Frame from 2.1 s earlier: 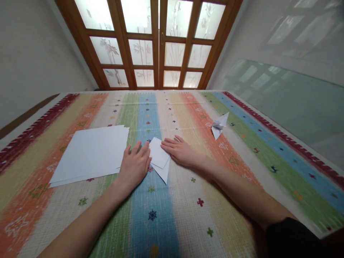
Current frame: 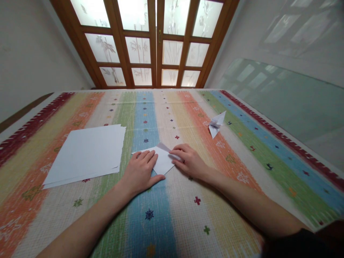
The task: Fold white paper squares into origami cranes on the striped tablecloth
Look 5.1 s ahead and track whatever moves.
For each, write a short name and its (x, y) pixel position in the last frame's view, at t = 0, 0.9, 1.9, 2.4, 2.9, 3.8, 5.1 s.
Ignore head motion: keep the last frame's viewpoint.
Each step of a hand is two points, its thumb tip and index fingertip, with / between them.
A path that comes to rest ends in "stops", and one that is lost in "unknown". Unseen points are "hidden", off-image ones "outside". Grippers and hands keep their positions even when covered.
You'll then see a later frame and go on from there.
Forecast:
partly folded white origami paper: (161, 158) (159, 152) (160, 153) (158, 151) (158, 150) (158, 150) (158, 145)
left hand: (164, 177)/(159, 158) (159, 165)/(157, 156) (155, 167)/(158, 154) (151, 163)/(156, 150) (154, 165)/(158, 148) (160, 164)/(154, 137) (155, 162)/(155, 158)
right hand: (174, 160)/(168, 155) (178, 163)/(171, 162) (171, 165)/(173, 162) (164, 166)/(164, 157) (163, 151)/(163, 153) (162, 143)/(169, 149) (159, 159)/(158, 158)

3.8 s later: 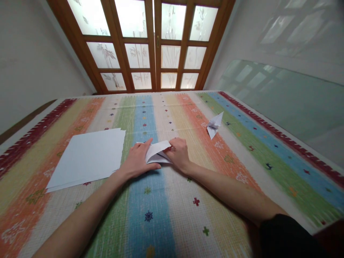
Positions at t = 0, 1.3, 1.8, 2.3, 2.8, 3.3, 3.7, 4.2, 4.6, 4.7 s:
partly folded white origami paper: (157, 152) (157, 148) (156, 151) (161, 153) (161, 152) (162, 152) (164, 149) (157, 152) stops
left hand: (159, 166)/(153, 140) (154, 164)/(154, 160) (158, 156)/(155, 155) (158, 159)/(156, 161) (160, 160)/(157, 162) (156, 157)/(162, 151) (159, 152)/(161, 145) (148, 142)/(154, 131) (154, 151)/(155, 153) (155, 157)/(149, 157)
right hand: (161, 145)/(168, 151) (158, 161)/(158, 160) (160, 162)/(156, 161) (174, 165)/(169, 166) (167, 162)/(173, 164) (166, 161)/(165, 161) (166, 162)/(163, 163) stops

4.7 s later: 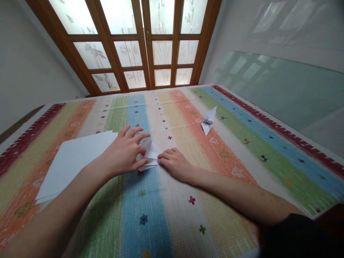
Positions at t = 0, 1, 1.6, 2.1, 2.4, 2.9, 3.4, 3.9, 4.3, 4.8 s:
partly folded white origami paper: (150, 154) (147, 154) (147, 152) (149, 150) (149, 150) (148, 152) (149, 153) (147, 154) (151, 164) (155, 164)
left hand: (148, 158)/(142, 159) (146, 166)/(136, 138) (146, 156)/(141, 140) (146, 146)/(146, 139) (146, 143)/(146, 137) (145, 138)/(145, 138) (146, 134)/(147, 135) (145, 135)/(144, 137) (150, 138)/(146, 140) (147, 136)/(149, 138)
right hand: (159, 164)/(159, 164) (157, 167)/(155, 165) (155, 167)/(148, 162) (154, 166)/(148, 161) (154, 167)/(147, 161) (154, 167)/(146, 161) (155, 167)/(146, 160) (156, 162)/(149, 159) (147, 134)/(148, 136) (148, 133)/(150, 136)

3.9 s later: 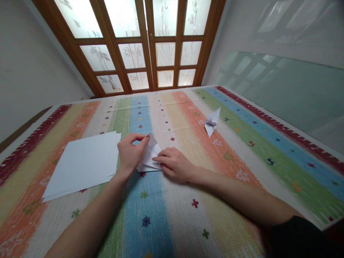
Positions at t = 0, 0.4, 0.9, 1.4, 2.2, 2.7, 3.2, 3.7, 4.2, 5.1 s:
partly folded white origami paper: (150, 156) (154, 166) (157, 165) (156, 165) (157, 169) (159, 168) (157, 162) (155, 156) (157, 158) (163, 152)
left hand: (147, 136)/(147, 138) (153, 139)/(149, 141) (150, 137)/(152, 139) (151, 139)/(151, 140) (149, 140)/(152, 141) (153, 141)/(153, 142) (152, 141)/(151, 143) (152, 143)/(151, 142) (149, 142)/(150, 145) (155, 146)/(156, 151)
right hand: (159, 164)/(152, 160) (150, 135)/(151, 137) (151, 135)/(153, 137) (151, 136)/(152, 139) (146, 139)/(148, 139) (148, 136)/(149, 139) (149, 136)/(150, 136) (152, 135)/(154, 138) (153, 146)/(145, 142) (155, 134)/(167, 139)

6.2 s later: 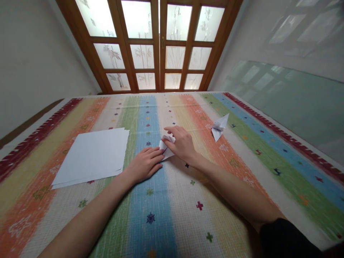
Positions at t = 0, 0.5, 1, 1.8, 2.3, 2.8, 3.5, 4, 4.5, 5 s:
left hand: (162, 165)/(165, 158) (158, 164)/(162, 162) (152, 170)/(160, 166) (152, 174)/(160, 164) (156, 174)/(160, 167) (162, 180)/(165, 165) (161, 178)/(165, 165) (162, 179)/(165, 166) (158, 146)/(156, 138) (164, 136)/(165, 139)
right hand: (164, 137)/(164, 130) (172, 161)/(168, 161) (169, 154)/(168, 156) (164, 154)/(165, 155) (164, 154)/(165, 156) (169, 152)/(171, 136) (167, 147)/(165, 136) (169, 143)/(167, 136) (169, 143)/(166, 138) (168, 144)/(164, 139)

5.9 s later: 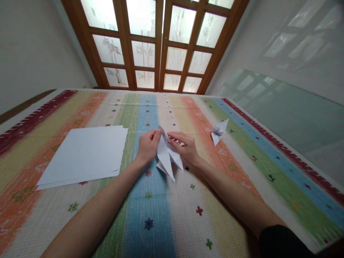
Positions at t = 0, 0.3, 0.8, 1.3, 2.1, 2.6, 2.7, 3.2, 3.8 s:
partly folded white origami paper: (167, 155) (166, 156) (165, 157) (165, 158) (165, 159) (163, 162) (163, 162) (166, 156) (163, 154)
left hand: (161, 130)/(162, 140) (161, 131)/(160, 142) (166, 133)/(162, 141) (164, 132)/(161, 143) (162, 131)/(162, 142) (169, 134)/(170, 144) (170, 135)/(171, 144) (169, 136)/(164, 147) (165, 134)/(160, 145)
right hand: (169, 141)/(164, 135) (171, 141)/(164, 135) (168, 141)/(161, 134) (169, 142)/(163, 132) (167, 143)/(161, 135) (164, 131)/(165, 135) (165, 132)/(166, 135) (168, 133)/(171, 136) (165, 140)/(167, 143)

